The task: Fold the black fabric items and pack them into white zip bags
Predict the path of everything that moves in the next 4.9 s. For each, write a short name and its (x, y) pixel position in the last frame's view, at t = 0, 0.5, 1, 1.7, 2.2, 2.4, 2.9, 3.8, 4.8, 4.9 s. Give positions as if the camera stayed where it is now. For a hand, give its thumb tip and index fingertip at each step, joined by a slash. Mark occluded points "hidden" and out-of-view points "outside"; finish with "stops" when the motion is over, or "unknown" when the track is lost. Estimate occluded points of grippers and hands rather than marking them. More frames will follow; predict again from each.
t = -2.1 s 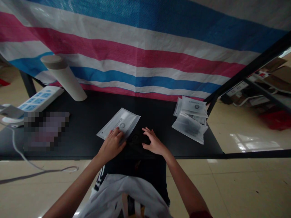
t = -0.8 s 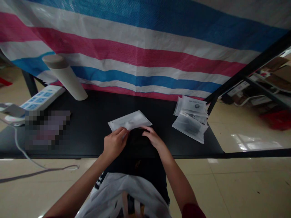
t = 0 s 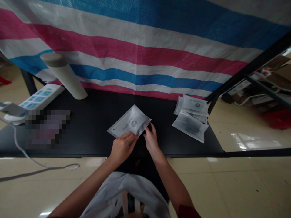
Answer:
white zip bag: (130, 124) (130, 130) (131, 128) (136, 146) (122, 122) (105, 102) (94, 102) stops
white zip bag: (190, 127) (190, 127) (190, 127) (190, 127) (190, 127) (190, 127) (190, 124) (146, 139) (129, 142) (128, 137)
left hand: (136, 139)/(137, 140) (140, 140)/(140, 143) (137, 148)/(143, 143) (148, 166)/(151, 167) (123, 140)/(124, 137) (113, 125)/(109, 118) (105, 117)/(97, 110) (111, 118)/(110, 114) (137, 117)/(138, 118) (136, 113)/(136, 114)
right hand: (145, 124)/(147, 121) (142, 133)/(138, 130) (143, 141)/(145, 135) (150, 133)/(153, 133) (152, 129)/(153, 128) (153, 129)/(153, 128) (189, 131)/(195, 127) (154, 146)/(152, 142) (140, 135)/(141, 142) (140, 140)/(141, 147)

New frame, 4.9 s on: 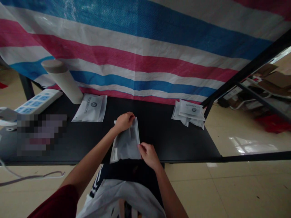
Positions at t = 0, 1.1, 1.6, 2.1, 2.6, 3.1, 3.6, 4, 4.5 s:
white zip bag: (126, 142) (132, 136) (132, 137) (135, 136) (137, 144) stops
black fabric item: hidden (135, 131) (137, 130) (153, 135) (137, 130) (138, 132) (140, 129) (141, 129) (139, 124)
left hand: (134, 117)/(135, 118) (131, 129)/(130, 119) (135, 132)/(133, 121) (141, 133)/(138, 123) (126, 133)/(124, 125) (121, 134)/(126, 126) (131, 128)/(129, 123) (141, 123)/(133, 129) (122, 110)/(121, 114)
right hand: (138, 145)/(138, 153) (144, 133)/(144, 131) (135, 134)/(137, 132) (157, 130)/(156, 131) (152, 132)/(153, 126) (153, 134)/(152, 129) (152, 130)/(152, 129) (155, 137)/(153, 139) (161, 135)/(157, 131)

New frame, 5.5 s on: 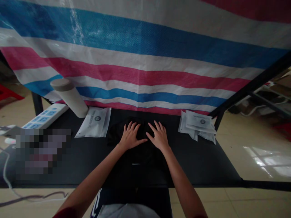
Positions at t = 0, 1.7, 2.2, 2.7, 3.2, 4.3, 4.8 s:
right hand: (148, 133)/(150, 123) (150, 126)/(152, 119) (150, 126)/(153, 119) (150, 127)/(153, 119) (150, 130)/(153, 123) (151, 134)/(154, 126) (151, 134)/(154, 126)

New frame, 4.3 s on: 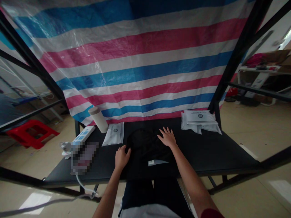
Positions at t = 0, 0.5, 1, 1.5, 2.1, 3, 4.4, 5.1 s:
black fabric item: (147, 145) (147, 145) (147, 145) (147, 145) (147, 145) (152, 152) (153, 145) (155, 152)
left hand: (129, 149)/(127, 147) (129, 149)/(127, 148) (129, 149)/(127, 148) (130, 148)/(128, 151) (130, 148)/(128, 151) (134, 152)/(133, 155) (140, 151)/(146, 145) (138, 159)/(138, 162)

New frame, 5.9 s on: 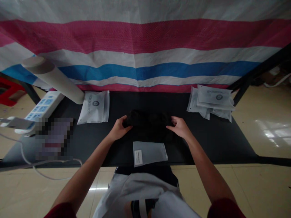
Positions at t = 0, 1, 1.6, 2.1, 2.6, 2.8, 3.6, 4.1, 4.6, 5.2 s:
white zip bag: (150, 153) (150, 153) (150, 153) (150, 153) (150, 153) (150, 153) (142, 141) (140, 133) (137, 129) (145, 98)
black fabric item: (148, 124) (152, 131) (148, 140) (149, 138) (147, 129) (147, 127) (153, 123) (154, 127) (168, 122) (150, 109)
left hand: (133, 126)/(132, 123) (135, 156)/(141, 148) (142, 163)/(148, 149) (140, 155)/(145, 148) (144, 135)/(141, 126) (142, 135)/(137, 125) (144, 161)/(143, 150) (129, 136)/(123, 125) (152, 143)/(147, 137) (141, 106)/(142, 105)
right hand: (166, 126)/(166, 122) (173, 117)/(169, 109) (152, 161)/(150, 154) (150, 166)/(152, 144) (148, 148)/(144, 140) (148, 141)/(144, 135) (154, 125)/(156, 121) (156, 132)/(155, 120) (171, 123)/(166, 118) (154, 109)/(149, 107)

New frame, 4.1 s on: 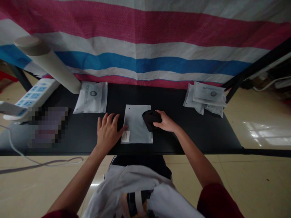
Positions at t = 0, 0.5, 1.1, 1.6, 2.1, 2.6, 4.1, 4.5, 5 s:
white zip bag: (138, 124) (135, 120) (144, 90) (141, 90) (143, 96) (142, 92) (143, 101) (140, 98) (150, 112)
black fabric item: (151, 119) (165, 114) (148, 102) (150, 104) (151, 100) hidden hidden hidden hidden
left hand: (127, 126)/(121, 115) (148, 134)/(144, 128) (140, 98)/(140, 98) (144, 100)/(145, 100) (149, 106)/(150, 104) (150, 111)/(151, 102) (154, 111)/(155, 112) (153, 111)/(152, 112) (161, 129)/(161, 130)
right hand: (153, 123)/(152, 113) (168, 115)/(163, 111) (152, 101)/(148, 99) (151, 102)/(149, 101) (155, 96)/(156, 96) (151, 98)/(148, 103) (152, 102)/(155, 99) (151, 103)/(152, 101) (162, 98)/(163, 97)

